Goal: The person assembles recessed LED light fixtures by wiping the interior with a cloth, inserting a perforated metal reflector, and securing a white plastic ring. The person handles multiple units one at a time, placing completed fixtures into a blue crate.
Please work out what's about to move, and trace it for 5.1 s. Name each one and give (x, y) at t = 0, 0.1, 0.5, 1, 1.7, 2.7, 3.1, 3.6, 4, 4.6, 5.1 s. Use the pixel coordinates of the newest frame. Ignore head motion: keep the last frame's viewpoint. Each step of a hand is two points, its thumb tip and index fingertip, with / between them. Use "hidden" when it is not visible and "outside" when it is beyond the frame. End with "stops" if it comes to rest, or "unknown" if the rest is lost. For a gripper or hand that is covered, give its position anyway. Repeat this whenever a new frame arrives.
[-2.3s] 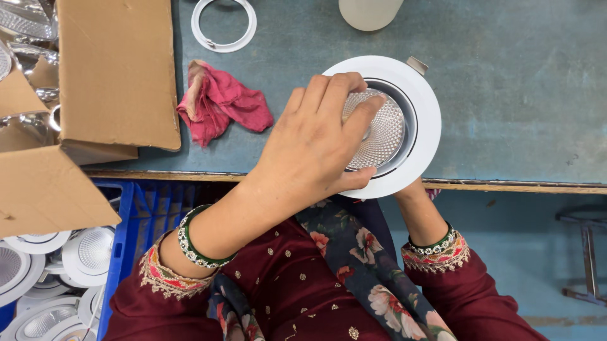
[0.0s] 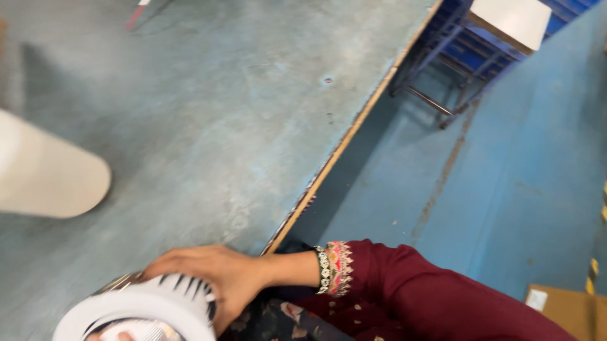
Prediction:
white LED light fixture: (142, 314) (135, 332) (170, 281) (171, 224) (170, 237) (157, 252) (161, 247) (134, 293) (151, 271) (166, 292) (163, 289)
perforated metal reflector: hidden outside (165, 287) (172, 216) (167, 231) (154, 249) (160, 245) (130, 297) (146, 277) (155, 299) (152, 298)
white plastic ring: outside outside outside outside (1, 295) (9, 306) outside outside outside (148, 292) (159, 282)
right hand: (211, 334)/(155, 277) (205, 335)/(154, 273) (184, 294)/(155, 244) (203, 271)/(186, 232) (203, 276)/(184, 243) (190, 299)/(163, 257) (190, 292)/(173, 253) (186, 310)/(171, 254) (183, 288)/(164, 263) (153, 308)/(117, 276) (158, 277)/(116, 272)

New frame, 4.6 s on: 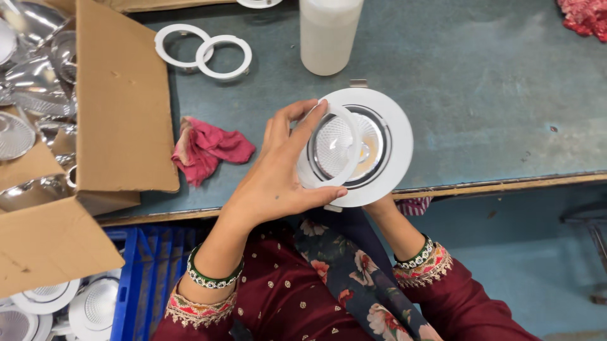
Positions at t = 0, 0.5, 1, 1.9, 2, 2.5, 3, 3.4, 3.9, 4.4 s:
white LED light fixture: (357, 147) (349, 147) (348, 145) (346, 141) (347, 140) (353, 133) (343, 137) (341, 167) (293, 259) outside
perforated metal reflector: (348, 145) (340, 146) (340, 145) (340, 141) (341, 141) (349, 126) (354, 133) (332, 171) (286, 263) outside
white plastic ring: (331, 145) (338, 143) (336, 140) (331, 141) (333, 140) (348, 133) (344, 135) (336, 169) (289, 262) outside
left hand: (340, 195)/(322, 102) (357, 189)/(333, 104) (359, 185)/(325, 102) (357, 188)/(319, 101) (357, 187)/(320, 101) (354, 149)/(306, 70) (373, 150)/(347, 83) (287, 179)/(297, 158) (244, 261)/(260, 230) outside
right hand: (351, 145)/(340, 116) (361, 135)/(336, 115) (353, 140)/(336, 119) (351, 148)/(341, 123) (349, 150)/(342, 123) (333, 160)/(344, 133) (337, 153)/(345, 120) (320, 192)/(326, 153) (285, 269)/(283, 208) (261, 279)/(242, 229)

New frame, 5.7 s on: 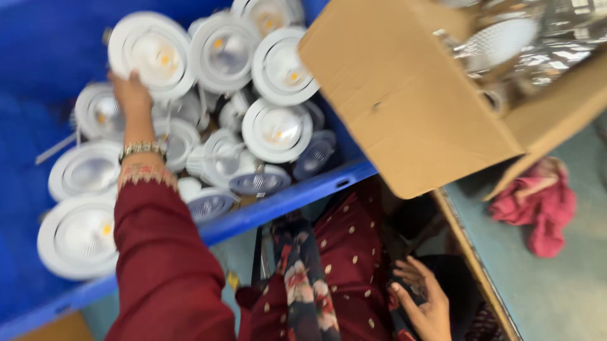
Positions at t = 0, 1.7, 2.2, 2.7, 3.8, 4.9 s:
pink cloth: (536, 204) (536, 204) (536, 204) (536, 204) (536, 204) (577, 223)
left hand: (135, 69)/(113, 62) (577, 326)/(605, 311) (464, 248)/(479, 230) (466, 236)/(474, 230) outside outside
right hand: (393, 286)/(408, 256) outside unknown

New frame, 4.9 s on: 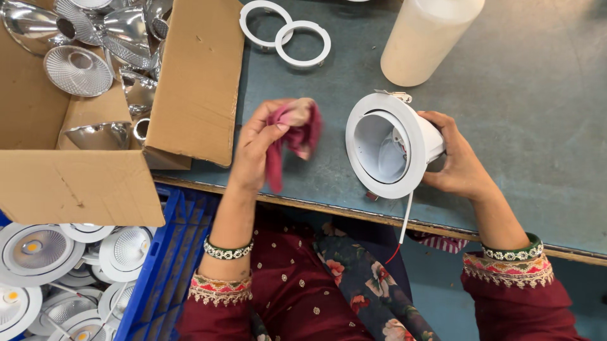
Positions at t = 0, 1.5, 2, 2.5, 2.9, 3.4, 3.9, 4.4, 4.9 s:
white LED fixture housing with wire: (391, 145) (394, 153) (396, 149) (395, 150) (396, 149) (393, 149) (397, 142) (394, 148) (408, 173)
pink cloth: (292, 134) (413, 4) outside outside outside outside (314, 140) (331, 171) (325, 181)
translucent plastic bottle: (429, 36) (429, 36) (437, 32) (389, 26) (415, 30) (383, 80) stops
left hand: (284, 125)/(293, 112) (417, 11)/outside (470, 36)/outside outside (434, 28)/outside outside (308, 112)/(326, 110) (328, 156)/(340, 155) (327, 166)/(340, 156)
right hand: (410, 172)/(423, 114) (399, 180)/(437, 132) (400, 179)/(437, 128) (400, 181)/(436, 129) (400, 182)/(437, 127) (398, 181)/(434, 129) (401, 174)/(441, 127) (407, 185)/(422, 106) (408, 209)/(417, 150)

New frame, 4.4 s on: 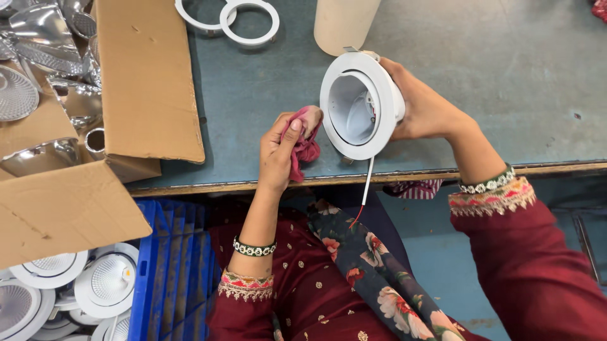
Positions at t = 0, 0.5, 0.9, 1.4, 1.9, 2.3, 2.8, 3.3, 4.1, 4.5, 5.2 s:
white LED fixture housing with wire: (360, 105) (378, 128) (373, 130) hidden hidden hidden hidden hidden hidden hidden hidden
pink cloth: (303, 140) (299, 145) (381, 122) (383, 130) (324, 120) (322, 123) (327, 122) (321, 117) (322, 115) (322, 123) (314, 132)
left hand: (296, 122)/(309, 121) (294, 127)/(307, 117) (372, 137)/(378, 124) (376, 147)/(377, 138) (362, 146)/(367, 134) (355, 150)/(356, 139) (360, 145)/(364, 132) (359, 146)/(366, 138) (359, 150)/(359, 146) (366, 153)/(371, 143) (360, 149)/(371, 130)
right hand: (379, 140)/(380, 57) (383, 162)/(384, 105) (387, 156)/(377, 115) unknown

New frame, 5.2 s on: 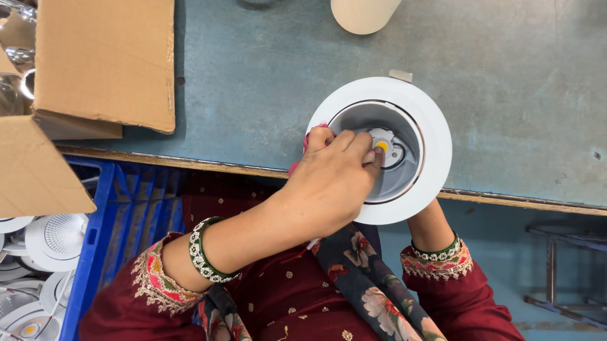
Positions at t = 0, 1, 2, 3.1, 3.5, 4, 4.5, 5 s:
pink cloth: (311, 142) (309, 132) (304, 121) (366, 164) (312, 119) (303, 130) (310, 133) (305, 125)
left hand: (361, 174)/(379, 153) (360, 175)/(371, 162) (353, 166)/(364, 149) (358, 166)/(360, 162) (368, 157)/(373, 150) (367, 165)/(376, 158) (368, 173)/(383, 164) (379, 157)/(398, 139)

